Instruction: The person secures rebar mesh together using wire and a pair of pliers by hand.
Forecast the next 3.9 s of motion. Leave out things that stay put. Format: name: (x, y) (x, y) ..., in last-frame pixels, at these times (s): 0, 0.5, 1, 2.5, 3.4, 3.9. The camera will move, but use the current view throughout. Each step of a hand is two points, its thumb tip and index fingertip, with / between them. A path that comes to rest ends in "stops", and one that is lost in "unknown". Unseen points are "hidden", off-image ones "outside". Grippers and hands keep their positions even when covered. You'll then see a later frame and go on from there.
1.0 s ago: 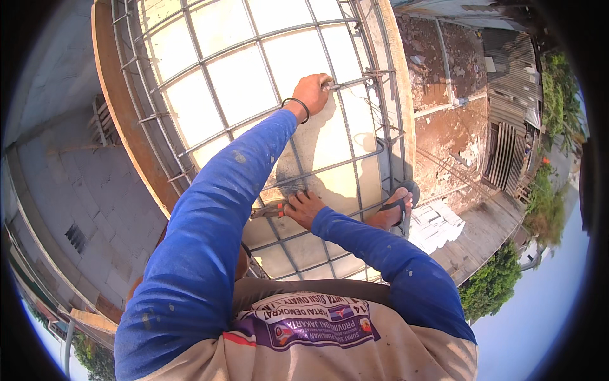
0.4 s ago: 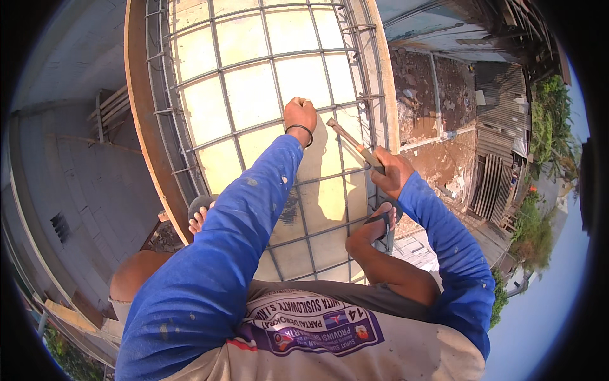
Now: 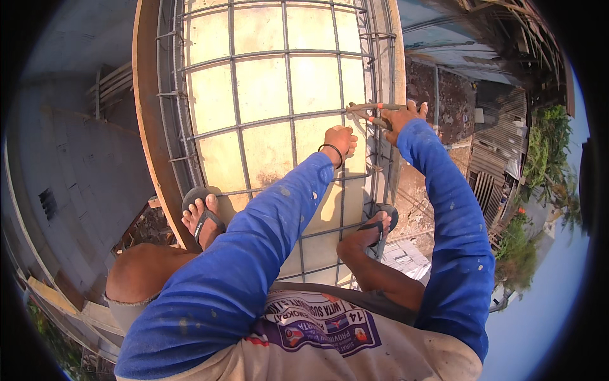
rusty metal pliers: (373, 112) (355, 112) (376, 134) (375, 131) (368, 135) (348, 119)
thin tie wire: (350, 129) (351, 141) (358, 140) (364, 132) (353, 124) hidden
left hand: (350, 130)/(353, 133) (344, 131)/(348, 139) (361, 113)/(373, 132) (362, 110)/(372, 123) (368, 125)/(368, 131) (353, 128)/(340, 131)
right hand: (391, 136)/(386, 116) (371, 119)/(374, 111) (376, 145)/(376, 141) (378, 142)/(379, 146) (379, 155)/(388, 147) (349, 146)/(353, 138)

